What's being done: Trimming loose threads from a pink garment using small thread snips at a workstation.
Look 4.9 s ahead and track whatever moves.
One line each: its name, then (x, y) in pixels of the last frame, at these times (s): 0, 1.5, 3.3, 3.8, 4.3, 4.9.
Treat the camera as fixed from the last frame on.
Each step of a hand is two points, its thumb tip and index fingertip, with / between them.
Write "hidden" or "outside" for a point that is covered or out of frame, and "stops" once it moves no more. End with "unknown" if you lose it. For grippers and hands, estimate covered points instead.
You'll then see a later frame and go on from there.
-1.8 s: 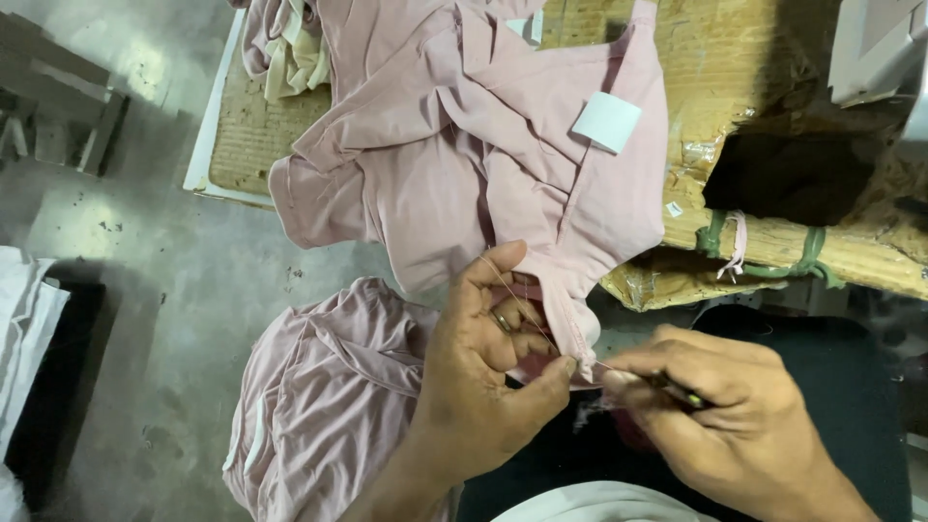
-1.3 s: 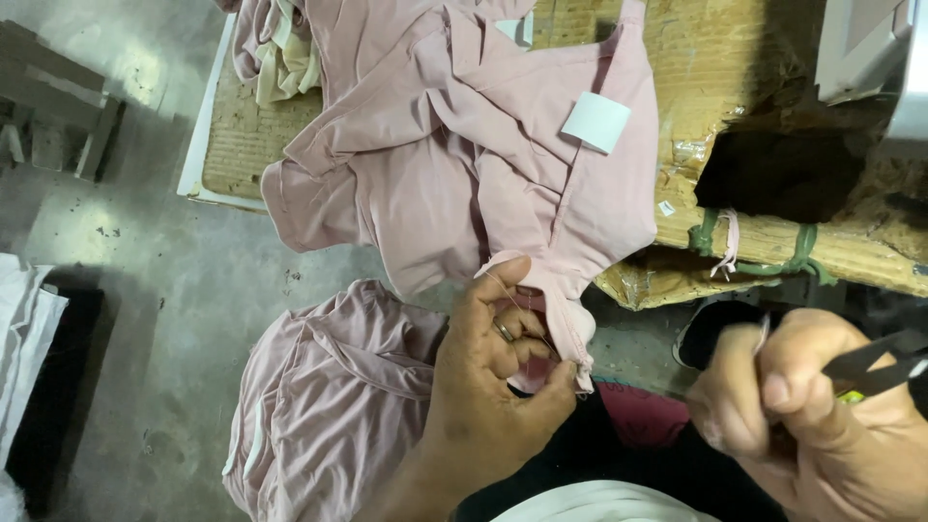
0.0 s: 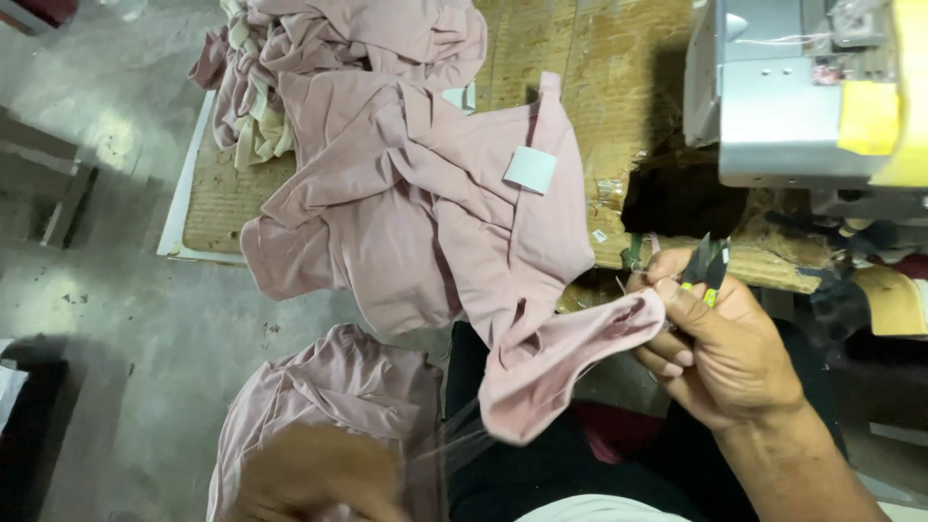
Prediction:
pink garment with white label: (457, 225) (467, 211) (450, 219) (443, 217) stops
black and yellow thread snips: (705, 273) (685, 385) hidden hidden (658, 390) (783, 393)
left hand: (417, 447)/(411, 463) (616, 334)/(620, 370) (437, 279)/(456, 312) (483, 286)/(495, 306) (566, 350)/(568, 373) (585, 354)/(581, 377)
right hand: (665, 286)/(656, 282) (623, 365)/(620, 353) unknown

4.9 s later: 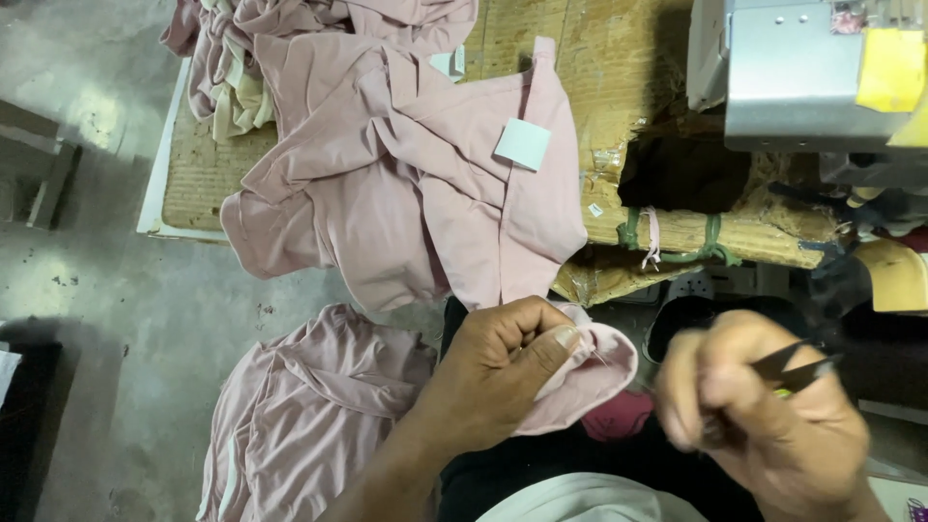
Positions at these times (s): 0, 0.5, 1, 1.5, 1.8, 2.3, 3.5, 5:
black and yellow thread snips: (783, 377) (831, 390) (859, 397) (706, 336) (710, 321) (689, 375) (662, 373) (668, 378)
left hand: (578, 337)/(573, 360) (487, 314)/(495, 339) (557, 325)/(560, 350) (590, 345)/(577, 377) (597, 369)/(601, 365) (594, 339)/(610, 346) (599, 345)/(612, 352) (605, 350)/(613, 366)

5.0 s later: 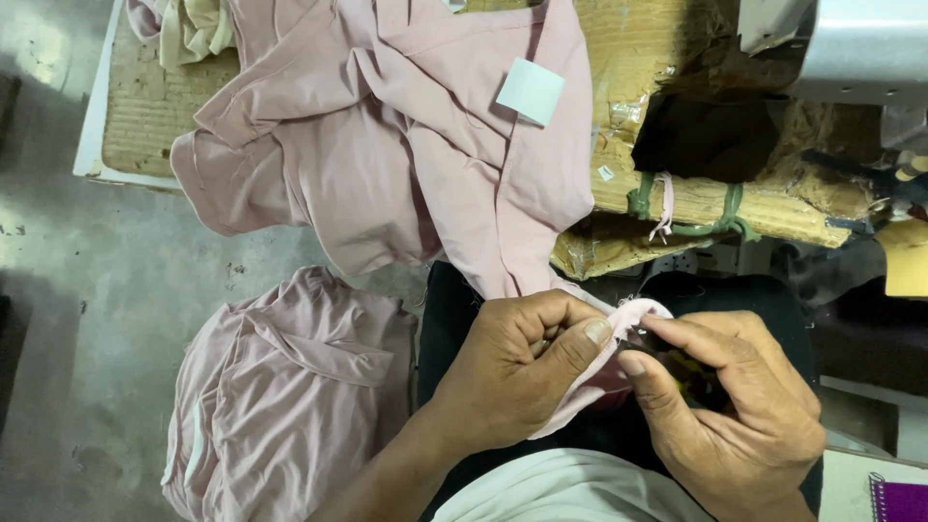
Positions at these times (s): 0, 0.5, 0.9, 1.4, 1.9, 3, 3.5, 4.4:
black and yellow thread snips: (674, 362) (672, 367) (657, 366) (656, 369) (655, 368) (664, 367) (660, 369) (653, 366)
left hand: (608, 330)/(614, 347) (605, 336)/(598, 356) (599, 345)/(602, 357) (592, 337)/(596, 354) (595, 339)/(598, 357) (607, 344)/(600, 367) (604, 340)/(603, 361) (596, 336)/(598, 358)
right hand: (628, 350)/(655, 315) (628, 353)/(655, 322) (624, 355)/(637, 336) (622, 360)/(649, 335) (618, 356)/(644, 335) (628, 353)/(653, 331) (632, 358)/(651, 338) (614, 353)/(644, 334)

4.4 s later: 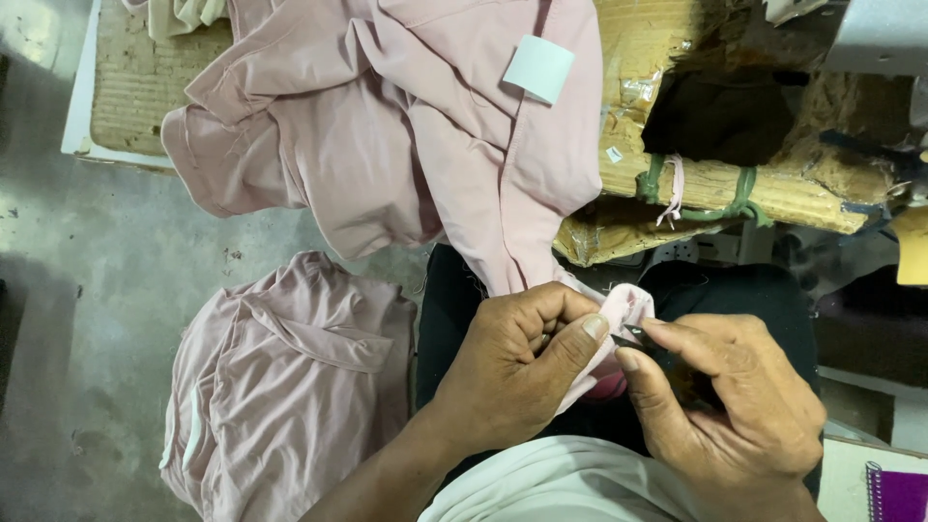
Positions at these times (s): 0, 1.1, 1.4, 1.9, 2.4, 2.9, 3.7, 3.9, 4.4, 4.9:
black and yellow thread snips: (660, 354) (658, 355) (659, 355) (694, 377) (746, 271) (719, 284) (724, 348) (716, 349) (730, 356) (711, 362)
left hand: (601, 323)/(602, 345) (600, 319)/(600, 339) (601, 321)/(603, 341) (590, 314)/(588, 334) (575, 318)/(568, 341) (618, 322)/(620, 338) (633, 303)/(639, 330) (639, 309)/(637, 339) (638, 312)/(639, 344) (641, 325)/(634, 354)
right hand: (620, 340)/(651, 320) (625, 347)/(653, 323) (623, 344)/(652, 322) (621, 397)/(681, 310) (701, 265)/(681, 292) (672, 272)/(663, 302) (653, 330)/(666, 313) (653, 327)/(666, 324) (661, 343)/(684, 319) (661, 341)/(665, 355)

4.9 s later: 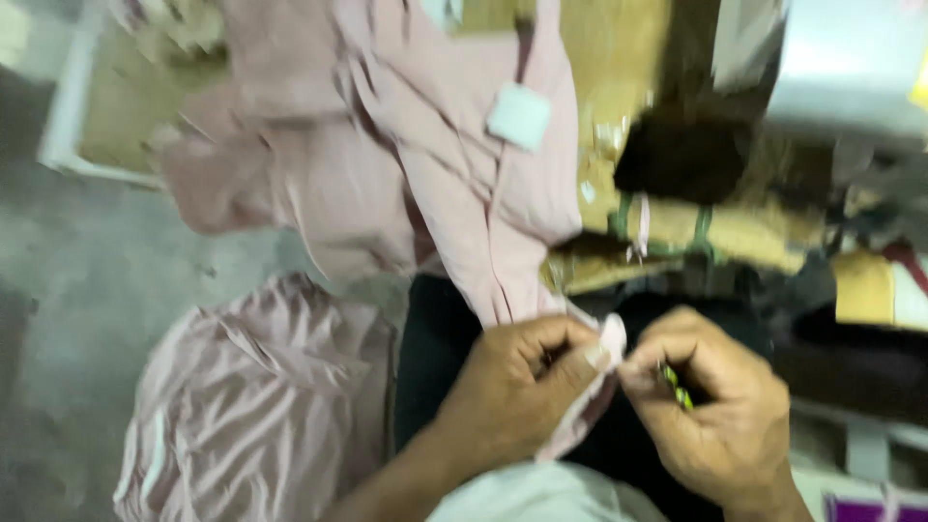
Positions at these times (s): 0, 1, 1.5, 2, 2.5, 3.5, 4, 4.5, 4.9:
black and yellow thread snips: (674, 386) (731, 382) (709, 379) (677, 354) (687, 356) (625, 449) (640, 418) (688, 416) (624, 432)
left hand: (611, 350)/(606, 378) (607, 330)/(607, 354) (626, 345)/(624, 364) (605, 355)/(581, 389) (594, 393)/(570, 396) (594, 371)/(584, 296) (594, 387)/(609, 315) (594, 393)/(598, 313) (578, 395)/(581, 308)
right hand: (629, 366)/(634, 380) (653, 363)/(673, 338) (645, 360)/(657, 367) (645, 330)/(657, 339) (633, 352)/(629, 368) (592, 413)/(598, 387) (614, 389)/(609, 363) (631, 385)/(628, 369) (625, 400)/(609, 394)

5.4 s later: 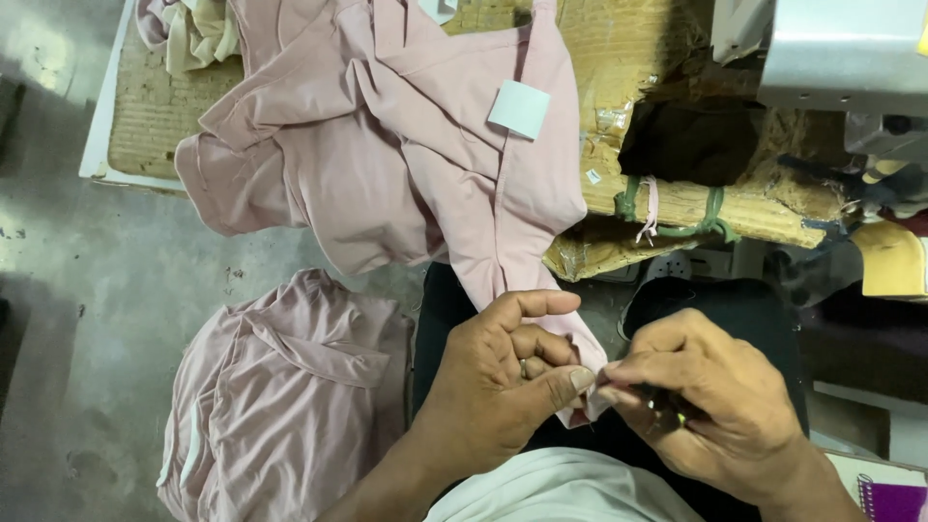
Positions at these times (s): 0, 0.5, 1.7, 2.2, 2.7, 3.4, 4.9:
black and yellow thread snips: (667, 407) (730, 382) (654, 317) (667, 374) (658, 376) (653, 374) (668, 387)
left hand: (589, 375)/(578, 310) (587, 374)/(581, 336) (592, 342)/(581, 377) (595, 339)/(591, 386) (594, 342)/(593, 382) (593, 341)/(596, 377) (610, 354)/(625, 371)
right hand: (611, 393)/(608, 368) (663, 359)/(677, 367) (608, 312)/(609, 319) (634, 371)/(648, 324) (621, 368)/(635, 329) (618, 369)/(633, 328) (609, 377)/(619, 370)

